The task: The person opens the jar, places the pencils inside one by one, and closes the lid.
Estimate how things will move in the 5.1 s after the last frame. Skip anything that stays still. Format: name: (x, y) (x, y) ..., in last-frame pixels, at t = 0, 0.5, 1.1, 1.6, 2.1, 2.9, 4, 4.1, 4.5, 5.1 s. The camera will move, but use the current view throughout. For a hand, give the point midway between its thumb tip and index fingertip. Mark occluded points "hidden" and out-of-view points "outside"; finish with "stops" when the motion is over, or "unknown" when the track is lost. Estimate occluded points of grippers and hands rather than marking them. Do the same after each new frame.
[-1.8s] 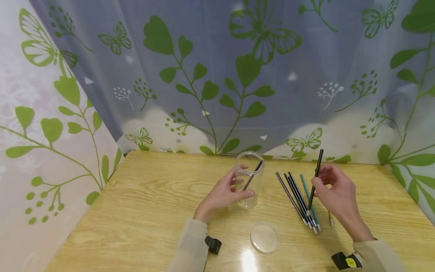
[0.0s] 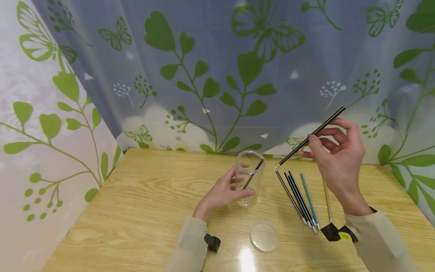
black pencil with gold stripes: (311, 138) (296, 133) (282, 137) (271, 143) (267, 147) (254, 163) (250, 177) stops
right hand: (312, 132) (299, 128) (285, 130) (276, 134) (275, 134) (266, 149) (265, 158) (267, 159) (277, 164) (286, 177)

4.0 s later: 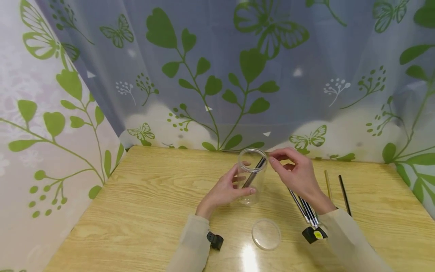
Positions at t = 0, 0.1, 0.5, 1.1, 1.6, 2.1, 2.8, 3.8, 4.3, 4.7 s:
black pencil with silver stripes: (300, 197) (300, 197) (300, 197) (300, 197) (300, 197) (302, 200) (301, 193) (312, 173) (314, 163) (313, 154)
right hand: (267, 157) (270, 157) (280, 163) (288, 176) (294, 189) (294, 195) (295, 188) (307, 164) (311, 157) (309, 150)

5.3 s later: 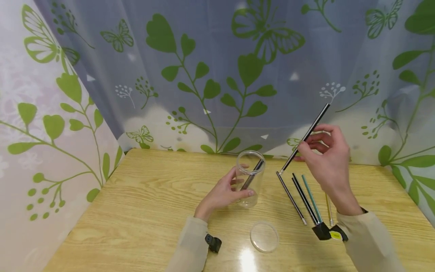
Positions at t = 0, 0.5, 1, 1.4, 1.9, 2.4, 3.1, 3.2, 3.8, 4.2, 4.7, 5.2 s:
black pencil with silver stripes: (304, 139) (298, 132) (287, 137) (276, 144) (270, 149) (270, 152) (262, 160) (262, 162) (257, 170) (256, 171) (254, 177) (251, 179)
right hand: (301, 139) (295, 133) (285, 135) (277, 140) (275, 137) (276, 136) (267, 148) (267, 148) (264, 154) (265, 153) (260, 158) (257, 161)

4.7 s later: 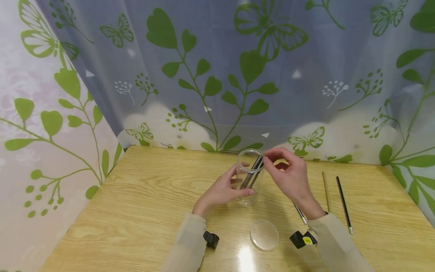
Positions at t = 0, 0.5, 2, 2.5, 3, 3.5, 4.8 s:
right hand: (261, 157) (259, 159) (260, 160) (265, 161) (283, 165) (287, 173) (278, 179)

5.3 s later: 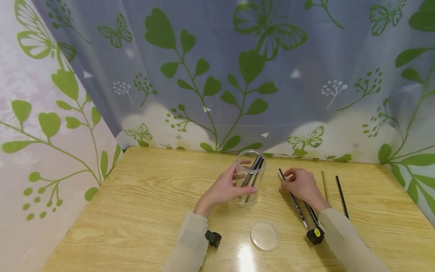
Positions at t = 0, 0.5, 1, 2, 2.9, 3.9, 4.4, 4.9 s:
dark blue striped pencil: (293, 197) (294, 191) (296, 177) (304, 152) (308, 134) (279, 141) (269, 149) (261, 155)
right hand: (280, 178) (285, 169) (296, 157) (311, 137) (320, 122) (289, 129) (274, 137) (266, 141)

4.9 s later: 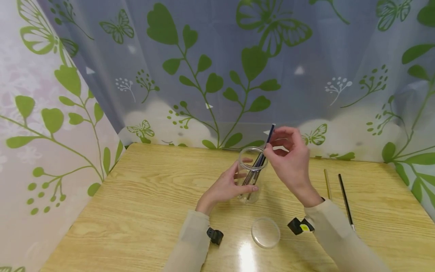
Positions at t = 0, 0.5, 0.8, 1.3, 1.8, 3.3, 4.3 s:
dark blue striped pencil: (263, 153) (261, 156) (257, 166) (254, 174) stops
right hand: (269, 139) (265, 138) (263, 144) (257, 157) (257, 160) (291, 160) (304, 182)

